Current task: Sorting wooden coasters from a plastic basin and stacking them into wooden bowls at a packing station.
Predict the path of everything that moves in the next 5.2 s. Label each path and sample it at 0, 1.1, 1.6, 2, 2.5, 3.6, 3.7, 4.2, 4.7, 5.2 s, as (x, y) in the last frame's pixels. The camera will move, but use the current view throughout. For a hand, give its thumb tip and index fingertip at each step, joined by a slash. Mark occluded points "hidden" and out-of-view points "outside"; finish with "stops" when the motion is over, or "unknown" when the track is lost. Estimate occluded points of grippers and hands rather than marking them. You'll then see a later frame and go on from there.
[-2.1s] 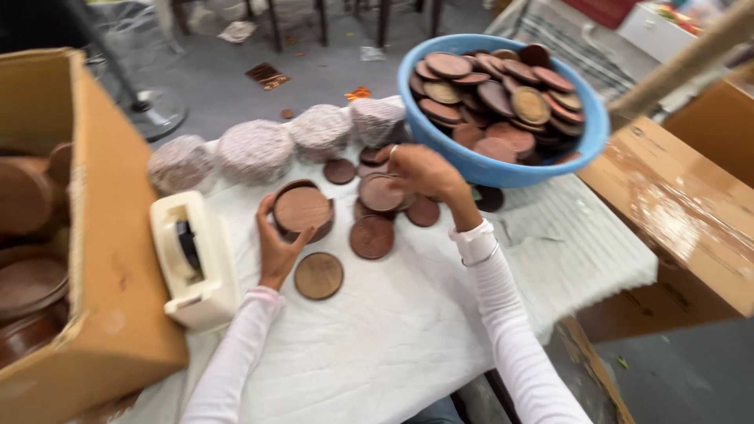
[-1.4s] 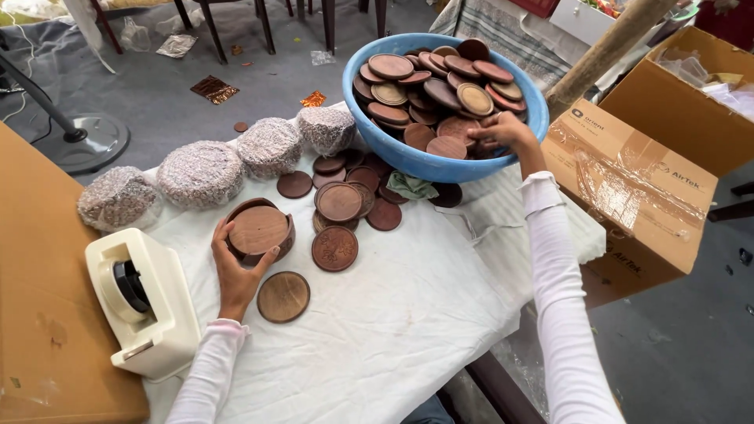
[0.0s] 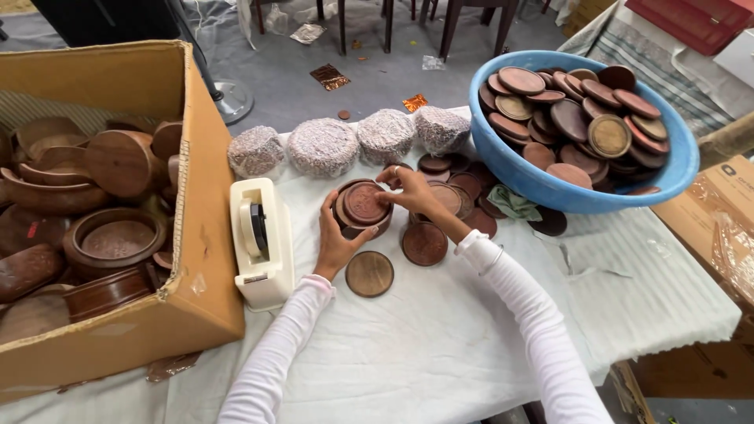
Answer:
small reddish rimmed coaster: (366, 204) (421, 176) (444, 180) stops
yellowish rimmed coaster: (609, 135) (609, 135) (609, 135) (609, 135) (609, 135) (621, 155) (615, 166) stops
right hand: (377, 195)/(379, 178) (431, 157)/(437, 137) (484, 143)/(483, 127) (565, 171)/(588, 185) (561, 165)/(593, 193) (550, 146)/(546, 118) (544, 140)/(542, 110) (525, 105)/(528, 92) (528, 114)/(538, 87) (541, 98)/(535, 86)

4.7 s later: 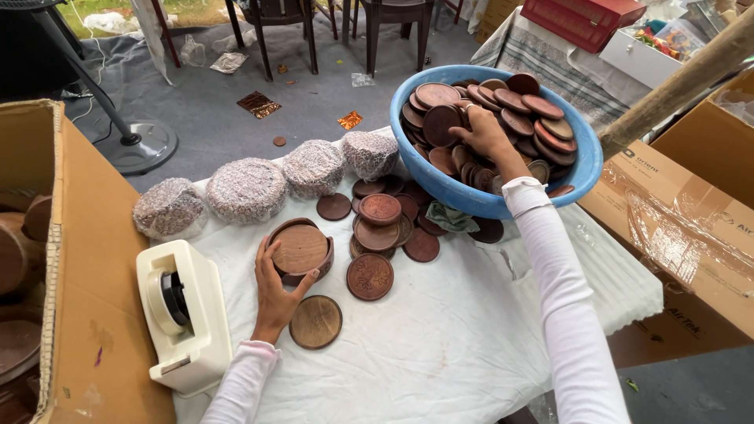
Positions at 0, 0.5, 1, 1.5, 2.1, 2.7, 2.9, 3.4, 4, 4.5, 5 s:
small reddish rimmed coaster: (379, 208) (379, 208) (379, 208) (379, 208) (379, 208) (379, 208) (368, 203) (331, 204) stops
dark brown plain coaster: (442, 125) (443, 124) (444, 153) (409, 143) (306, 248) (345, 251) (361, 284) (360, 289) (354, 287) (357, 286) (365, 280)
bunch of loose wooden coasters: (395, 227) (395, 227) (395, 227) (395, 227) (395, 227) (395, 227) (387, 237) (374, 228) (393, 218) stops
red wooden coaster: (555, 138) (555, 138) (555, 138) (555, 138) (555, 138) (555, 138) (555, 138) (555, 138) (555, 138) (544, 129) (538, 124)
left hand: (316, 273)/(277, 241) (317, 273)/(278, 241) (318, 274)/(269, 241) (321, 273)/(270, 240) (323, 272)/(272, 239) (313, 274)/(268, 240) (312, 276)/(273, 243) (384, 341)/(390, 301) (377, 326)/(384, 296) (380, 323)/(386, 293) (386, 320)/(391, 291)
right hand: (451, 129)/(455, 101) (460, 111)/(452, 101) (435, 157)/(433, 137) (418, 127)/(422, 117) (316, 240)/(315, 224) (374, 173)/(379, 162) (353, 256)/(343, 219) (371, 246)/(353, 205) (543, 141)/(561, 152) (554, 117)/(566, 136) (511, 160)/(532, 129)

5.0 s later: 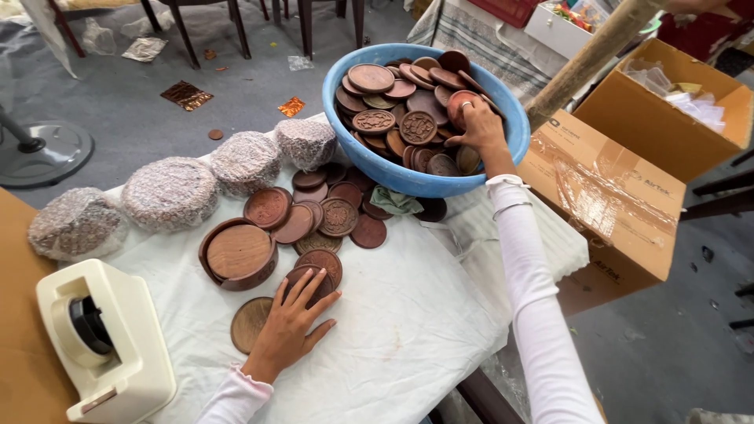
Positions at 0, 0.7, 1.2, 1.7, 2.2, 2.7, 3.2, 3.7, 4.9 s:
red wooden coaster: (464, 108) (485, 102) (495, 130) (495, 130) (495, 130) (495, 130) (495, 130) (495, 130) hidden
right hand: (447, 143)/(464, 111) (489, 95)/(494, 77) (441, 150)/(444, 114) (453, 149)/(427, 106) (436, 120)/(419, 102) (447, 117)/(465, 112) (441, 138)/(459, 129) (446, 104)/(449, 97) (446, 132)/(449, 112)

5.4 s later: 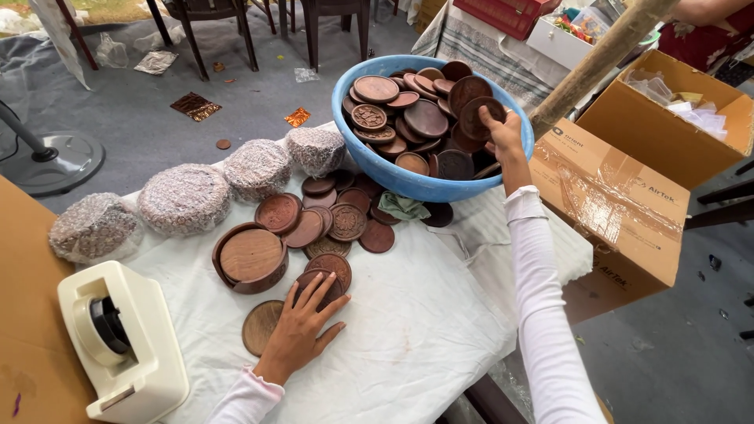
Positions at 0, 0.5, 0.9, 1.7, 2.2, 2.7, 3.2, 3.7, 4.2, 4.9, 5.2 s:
flower-carved dark coaster: hidden hidden hidden (405, 144) (405, 147) (426, 111) (421, 134) (420, 156) (376, 127) (241, 260) (241, 261)
carved brown coaster: (481, 118) (500, 141) stops
right hand: (482, 106)/(488, 105) (413, 179)/(397, 146) (395, 169)/(374, 140) (416, 128)/(421, 95) (408, 160)/(404, 111) (425, 108)/(438, 86) (423, 127)/(431, 113) (419, 168)/(415, 146) (398, 111)/(406, 96) (270, 238)/(276, 217) (272, 239)/(279, 217)

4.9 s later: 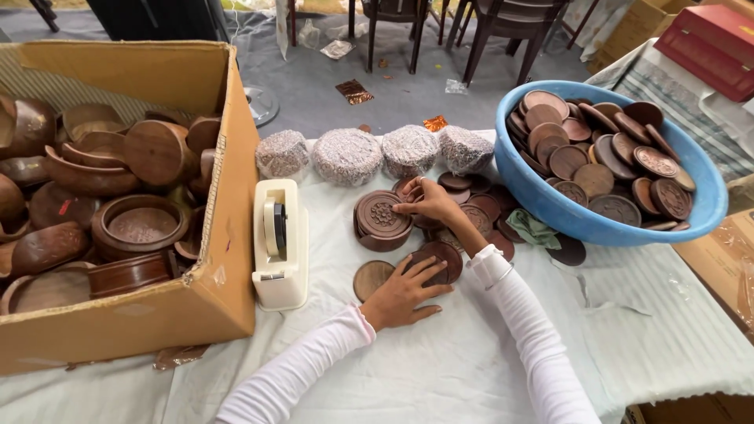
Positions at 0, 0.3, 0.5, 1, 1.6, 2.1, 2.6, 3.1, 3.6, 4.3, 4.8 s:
small reddish rimmed coaster: (406, 188) (406, 188) (406, 188) (406, 188) (406, 188) (406, 188) (406, 188) (414, 191) (454, 203) (448, 223) (448, 223)
dark brown plain coaster: (434, 266) (434, 266) (430, 280) (440, 280) (511, 243) (524, 245) (539, 247) (539, 247) (539, 247) hidden hidden
olive-tan wooden coaster: (375, 281) (375, 281) (375, 281) (377, 279) (444, 273) (515, 273) (513, 284) stops
reddish-brown patterned coaster: (442, 259) (442, 259) (442, 259) (445, 265) (549, 290) stops
bunch of loose wooden coasters: (469, 214) (469, 214) (469, 214) (469, 214) (468, 214) (476, 213) (466, 213) (488, 224) (489, 223) (484, 232) (474, 220)
left hand: (440, 310)/(451, 287) (440, 309)/(451, 285) (437, 309)/(447, 280) (428, 306)/(385, 261) (456, 295)/(443, 253) (519, 289)/(506, 251) (487, 286)/(465, 259) (472, 212)/(427, 182) (488, 203)/(442, 189) (442, 188)/(408, 173) (445, 201)/(427, 169)
right hand: (395, 210)/(405, 195) (397, 211)/(408, 195) (417, 228)/(424, 211) (433, 284)/(422, 246) (482, 227)/(490, 204) (468, 216)/(472, 196) (445, 210)/(459, 189) (518, 206)/(537, 179) (526, 205)/(543, 176) (468, 189)/(474, 173) (437, 178)/(476, 160)

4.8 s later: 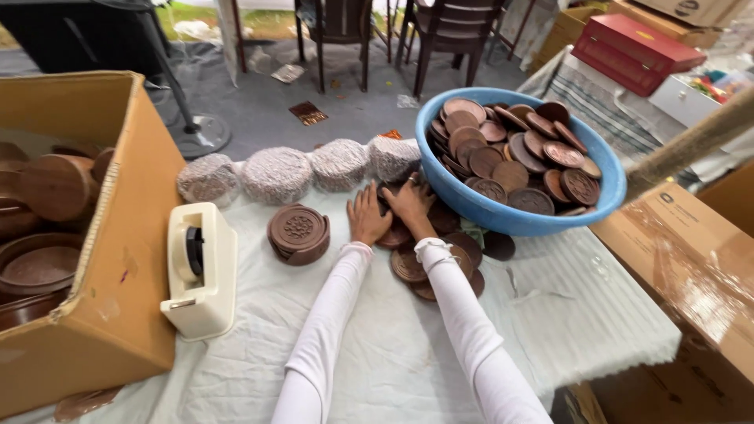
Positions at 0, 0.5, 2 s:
bunch of loose wooden coasters: (418, 226) (445, 249) (522, 269)
left hand: (391, 211)/(370, 181) (429, 241)/(412, 211) (537, 305)/(523, 266)
right hand: (381, 189)/(418, 169) (413, 220)/(418, 200) (534, 346)/(537, 292)

